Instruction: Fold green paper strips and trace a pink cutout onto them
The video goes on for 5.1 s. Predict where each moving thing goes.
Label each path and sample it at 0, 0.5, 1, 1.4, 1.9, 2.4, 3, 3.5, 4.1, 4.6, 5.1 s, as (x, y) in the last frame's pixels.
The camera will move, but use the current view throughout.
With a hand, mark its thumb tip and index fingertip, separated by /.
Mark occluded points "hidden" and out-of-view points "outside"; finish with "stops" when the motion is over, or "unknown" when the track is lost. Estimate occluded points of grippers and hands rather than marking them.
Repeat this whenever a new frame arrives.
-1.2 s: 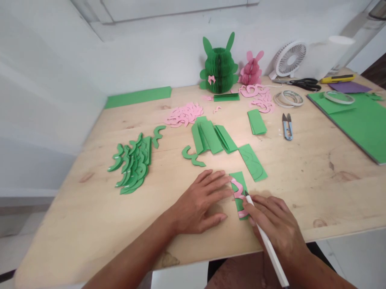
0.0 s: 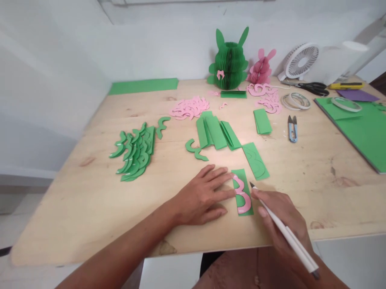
white pen: (284, 230) (276, 196) (273, 195) (273, 195) (274, 195) (277, 195) (279, 195) (274, 197) stops
right hand: (263, 209)/(254, 195) (252, 189)/(248, 191) (250, 189)/(246, 193) (250, 191)/(246, 193) (250, 190)/(247, 193) (253, 189)/(250, 192) (255, 188)/(252, 190) (250, 190)/(246, 192) stops

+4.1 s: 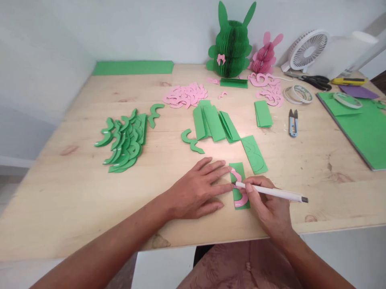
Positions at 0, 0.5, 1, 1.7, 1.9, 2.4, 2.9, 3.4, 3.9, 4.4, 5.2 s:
white pen: (271, 192) (272, 190) (274, 191) (277, 191) (275, 191) (281, 181) (276, 183) (273, 183) (273, 183) (276, 183) (275, 189)
right hand: (248, 186)/(243, 187) (248, 185)/(244, 187) (249, 184)/(245, 186) (252, 183)/(247, 187) (250, 184)/(246, 188) (256, 177)/(252, 182) (252, 178)/(248, 184) (249, 179)/(246, 184) (250, 179)/(246, 184) (252, 178)/(248, 183) (252, 181)/(249, 187)

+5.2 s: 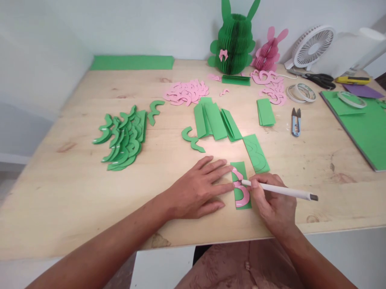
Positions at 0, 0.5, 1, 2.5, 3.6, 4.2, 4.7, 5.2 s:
white pen: (279, 189) (277, 194) (277, 197) (267, 195) (268, 196) (272, 197) (274, 197) (276, 198)
right hand: (254, 181)/(251, 187) (253, 183)/(249, 188) (252, 184)/(249, 190) (246, 184)/(240, 179) (247, 183)/(242, 180) (249, 184)/(244, 183) (251, 184)/(247, 187) (251, 185)/(248, 187)

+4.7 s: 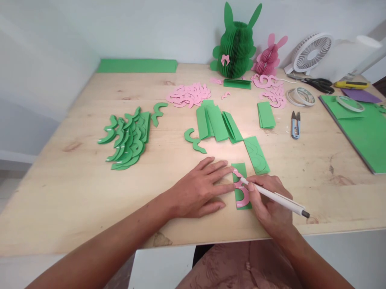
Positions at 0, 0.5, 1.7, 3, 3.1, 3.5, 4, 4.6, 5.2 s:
white pen: (274, 197) (275, 198) (271, 197) (269, 196) (273, 197) (266, 196) (265, 197) (270, 197) (265, 197)
right hand: (251, 184)/(247, 188) (251, 185)/(248, 187) (249, 185)/(244, 182) (248, 184)/(243, 180) (250, 184)/(245, 181) (247, 184)/(240, 180) (245, 185)/(240, 179) (249, 185)/(244, 180) (246, 185)/(240, 179)

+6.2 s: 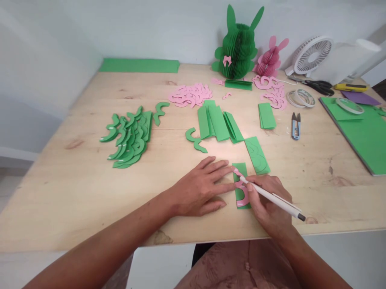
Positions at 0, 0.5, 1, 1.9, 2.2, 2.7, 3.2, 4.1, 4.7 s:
white pen: (271, 197) (274, 198) (275, 200) (267, 194) (277, 217) (261, 221) (258, 220) (272, 219) (297, 217)
pink 3-shaped paper cutout: (242, 187) (242, 187) (242, 187) (242, 187) (245, 188) (240, 188) (239, 186) (216, 176) (217, 172)
left hand: (225, 204)/(240, 186) (226, 204)/(240, 185) (226, 204)/(239, 187) (225, 200)/(234, 188) (239, 222)/(254, 210) (240, 230)/(249, 209) (240, 215)/(243, 208) (225, 209)/(229, 206) (233, 223)/(246, 215)
right hand: (252, 185)/(245, 184) (252, 185)/(248, 186) (252, 186)/(248, 188) (257, 184)/(249, 174) (265, 200)/(256, 183) (257, 211)/(246, 196) (255, 212)/(244, 197) (267, 212)/(257, 197) (289, 209)/(281, 194)

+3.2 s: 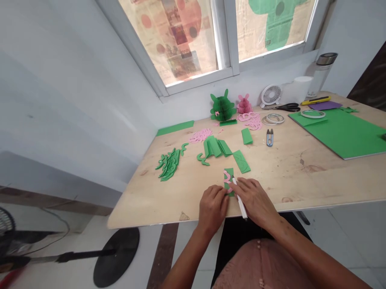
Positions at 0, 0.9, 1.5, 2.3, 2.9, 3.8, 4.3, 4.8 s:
white pen: (240, 200) (247, 195) (264, 192) (262, 191) (262, 192) (260, 193) stops
pink 3-shaped paper cutout: (228, 181) (214, 178) stops
left hand: (226, 196)/(229, 193) (216, 193)/(220, 193) (221, 201)/(229, 195) (222, 197)/(227, 192) (221, 196)/(225, 191) (224, 196)/(228, 193) (224, 197)/(228, 194) (226, 200)/(229, 190)
right hand: (238, 195)/(227, 184) (242, 191)/(233, 181) (257, 187)/(251, 178) (256, 186)/(251, 177) (257, 187)/(251, 178) (257, 188)/(250, 178) stops

